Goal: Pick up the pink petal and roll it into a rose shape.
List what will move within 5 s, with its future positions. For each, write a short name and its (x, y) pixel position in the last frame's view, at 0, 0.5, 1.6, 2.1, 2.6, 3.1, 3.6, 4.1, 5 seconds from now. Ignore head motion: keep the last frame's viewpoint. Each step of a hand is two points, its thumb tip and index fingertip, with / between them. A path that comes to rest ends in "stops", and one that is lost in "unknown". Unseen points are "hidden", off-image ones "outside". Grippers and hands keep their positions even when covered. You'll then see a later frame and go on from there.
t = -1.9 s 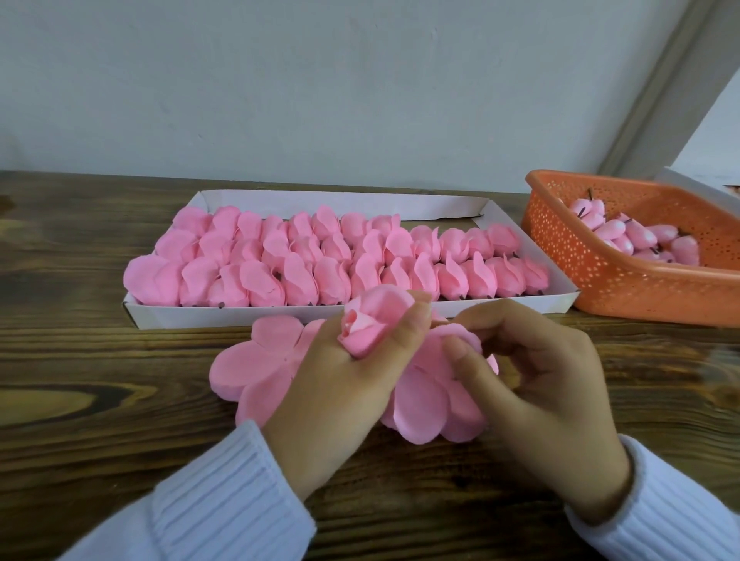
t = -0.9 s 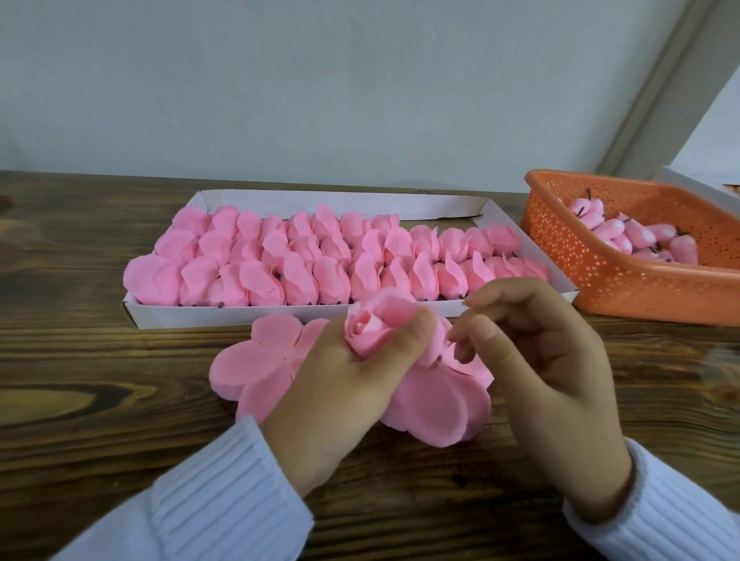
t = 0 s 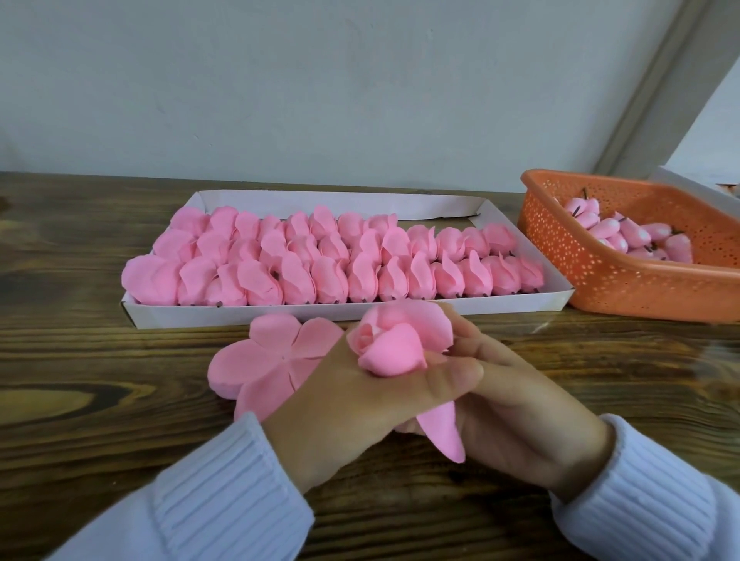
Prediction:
pink rose: (399, 338) (356, 313) (394, 334) (372, 320) (363, 318) (386, 335) (388, 352) (395, 361) (266, 281)
left hand: (472, 375)/(489, 342) (408, 293)/(438, 299) (474, 366)/(486, 335) (462, 358)/(442, 320) (431, 316)/(435, 333) (483, 374)/(456, 353) (478, 368)/(465, 384) (485, 369)/(472, 397) (243, 206)/(291, 237)
right hand: (416, 365)/(366, 327) (446, 359)/(400, 298) (439, 344)/(417, 309) (433, 322)/(414, 332) (413, 353)/(414, 382) (402, 359)/(370, 352) (413, 351)/(368, 367) (420, 366)/(366, 365) (371, 305)/(357, 312)

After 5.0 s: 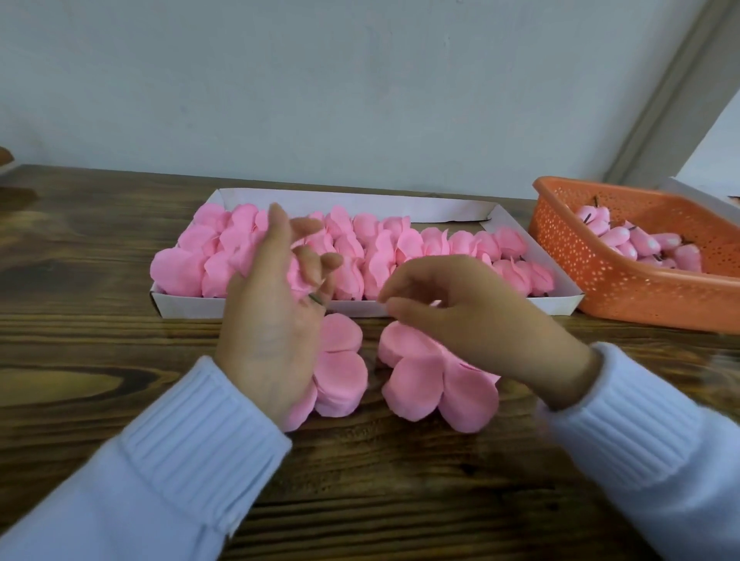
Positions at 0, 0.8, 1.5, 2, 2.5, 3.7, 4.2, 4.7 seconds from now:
pink rose: (295, 275) (302, 282) (325, 288) (337, 300) (346, 307) (369, 315) (373, 310) (400, 308)
pink five-lobed petal sheet: (324, 356) (327, 354) (431, 283) (431, 318) (424, 316) (411, 341) (408, 352) (436, 358)
left hand: (276, 203)/(321, 234) (295, 219)/(328, 278) (310, 225)/(359, 297) (330, 237)/(373, 314) (355, 237)/(385, 320) (396, 278)/(438, 253) (413, 276)/(357, 197) (475, 363)/(411, 235)
right hand: (390, 302)/(377, 308) (346, 311)/(328, 290) (470, 253)/(470, 261) (428, 317)/(433, 257) (415, 319)/(457, 228) (401, 340)/(407, 312) (390, 345)/(379, 315) (410, 333)/(394, 313)

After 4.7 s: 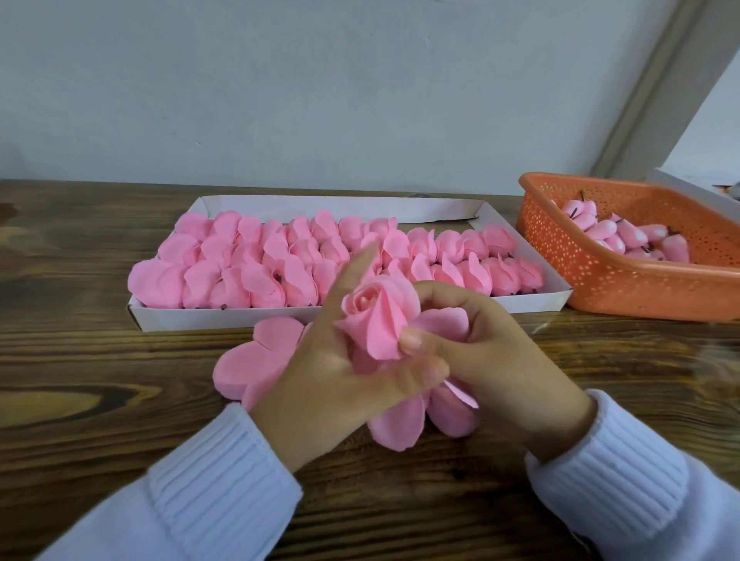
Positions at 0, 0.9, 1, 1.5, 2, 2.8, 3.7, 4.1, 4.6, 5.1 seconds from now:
pink rose: (379, 312) (346, 316) (352, 321) (377, 344) (382, 351) (383, 354) (375, 344) (380, 351) (383, 352) (343, 319)
pink five-lobed petal sheet: (414, 364) (396, 348) (398, 350) (412, 338) (418, 340) (421, 347) (415, 380) (417, 343) (416, 344) (392, 360)
left hand: (456, 367)/(391, 237) (405, 309)/(409, 271) (426, 317)/(421, 279) (444, 343)/(453, 316) (453, 354)/(451, 324) (452, 357)/(464, 345) (436, 337)/(462, 331) (447, 353)/(464, 333) (448, 356)/(460, 337) (425, 310)/(443, 312)
right hand: (390, 338)/(373, 318) (407, 304)/(403, 315) (410, 306)/(401, 313) (412, 306)/(419, 318) (419, 302)/(430, 323) (404, 318)/(412, 319) (398, 315)/(385, 317) (408, 311)/(413, 300) (409, 310)/(421, 301) (427, 309)/(427, 277)

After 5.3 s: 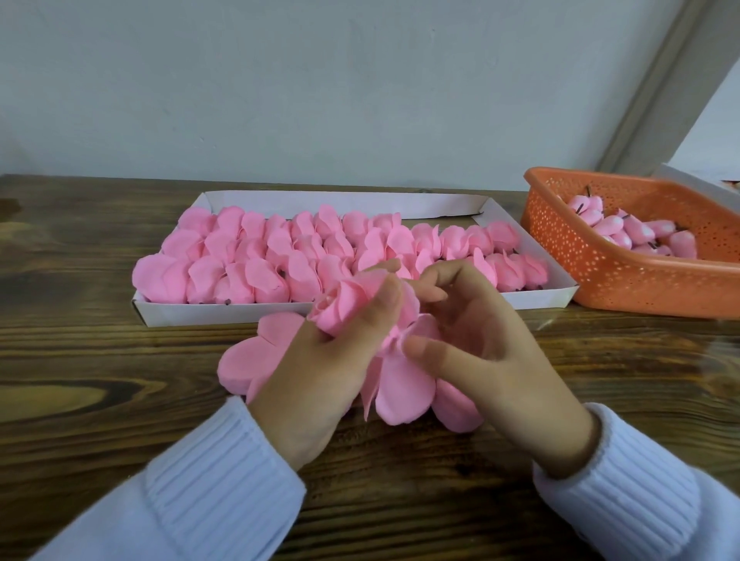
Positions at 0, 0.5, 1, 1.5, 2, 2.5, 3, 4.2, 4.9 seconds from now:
pink rose: (347, 305) (379, 318) (378, 340) (346, 305) (385, 342) (387, 347) (350, 307) (355, 307) (373, 323)
pink five-lobed petal sheet: (395, 345) (414, 368) (424, 395) (408, 341) (432, 375) (434, 388) (399, 335) (413, 346) (425, 309)
left hand: (405, 293)/(439, 304) (445, 344)/(456, 329) (464, 356)/(492, 328) (424, 293)/(426, 254) (450, 349)/(472, 323) (460, 365)/(479, 348) (403, 289)/(405, 309) (429, 304)/(447, 289) (435, 325)/(427, 363)
right hand: (392, 343)/(410, 299) (410, 338)/(378, 293) (399, 358)/(368, 322) (419, 307)/(436, 268) (423, 301)/(460, 249) (418, 300)/(451, 262) (412, 342)/(418, 287) (402, 317)/(375, 303) (439, 293)/(450, 323)

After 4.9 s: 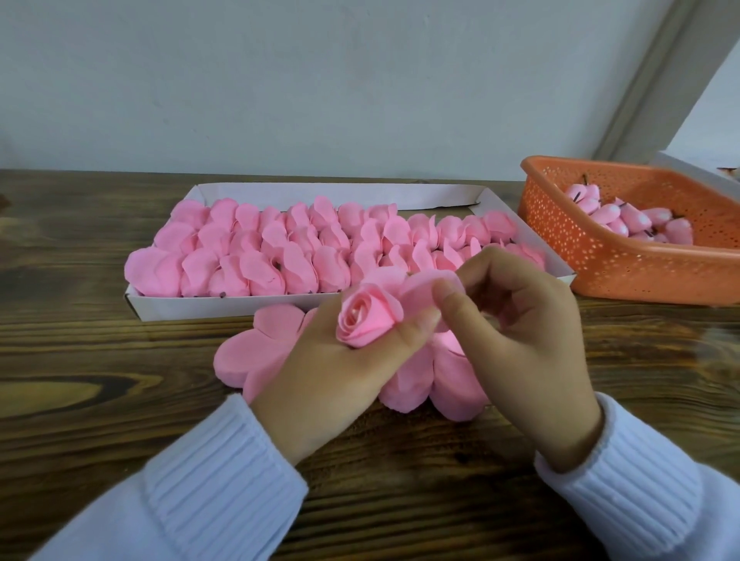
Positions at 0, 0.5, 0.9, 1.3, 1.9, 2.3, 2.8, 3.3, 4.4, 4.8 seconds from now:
pink rose: (370, 311) (359, 306) (357, 297) (376, 317) (351, 299) (374, 318) (364, 305) (356, 301) (367, 311) (377, 328)
pink five-lobed petal sheet: (422, 297) (410, 331) (412, 331) (420, 314) (411, 320) (408, 301) hidden hidden hidden hidden
left hand: (432, 313)/(425, 351) (427, 296)/(434, 331) (430, 292)/(441, 296) (458, 358)/(444, 301) (396, 288)/(395, 282) (449, 314)/(449, 318) (469, 356)/(429, 350) (441, 316)/(428, 308) (435, 310)/(446, 300) (462, 342)/(447, 345)
right hand: (436, 281)/(448, 311) (432, 300)/(436, 280) (394, 328)/(370, 288) (398, 326)/(355, 303) (412, 296)/(415, 308) (425, 282)/(434, 287) (427, 286)/(421, 308) (388, 327)/(391, 349) (384, 310)/(358, 344) (394, 332)/(350, 340)

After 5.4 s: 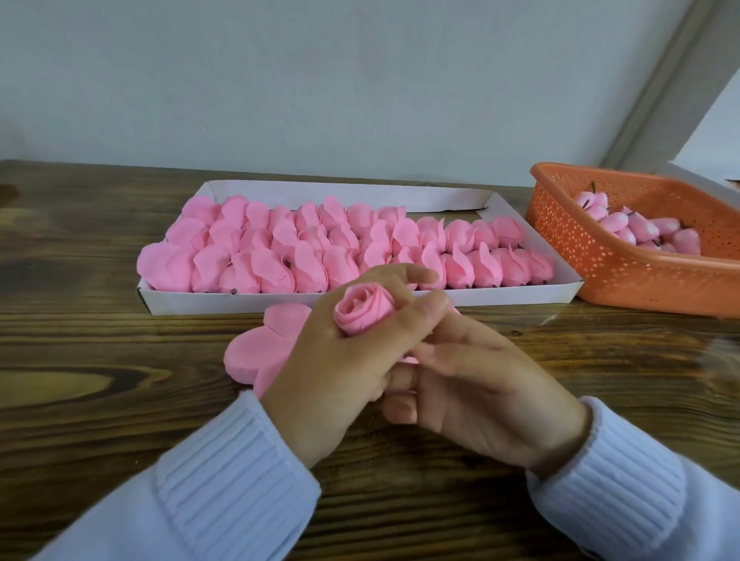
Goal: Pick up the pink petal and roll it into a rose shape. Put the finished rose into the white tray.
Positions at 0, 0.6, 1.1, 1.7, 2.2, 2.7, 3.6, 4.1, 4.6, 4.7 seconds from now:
pink rose: (365, 309) (372, 320) (375, 330) (437, 168) (415, 199) (418, 213) stops
left hand: (447, 307)/(444, 337) (441, 300)/(457, 340) (442, 296)/(443, 345) (278, 255)/(301, 258) (298, 261)/(319, 264) (314, 265)/(332, 259) unknown
right hand: (396, 343)/(350, 323) (405, 323)/(367, 341) (387, 369)/(392, 354) (431, 168)/(434, 154) (416, 193)/(409, 193) (415, 204)/(419, 217) unknown

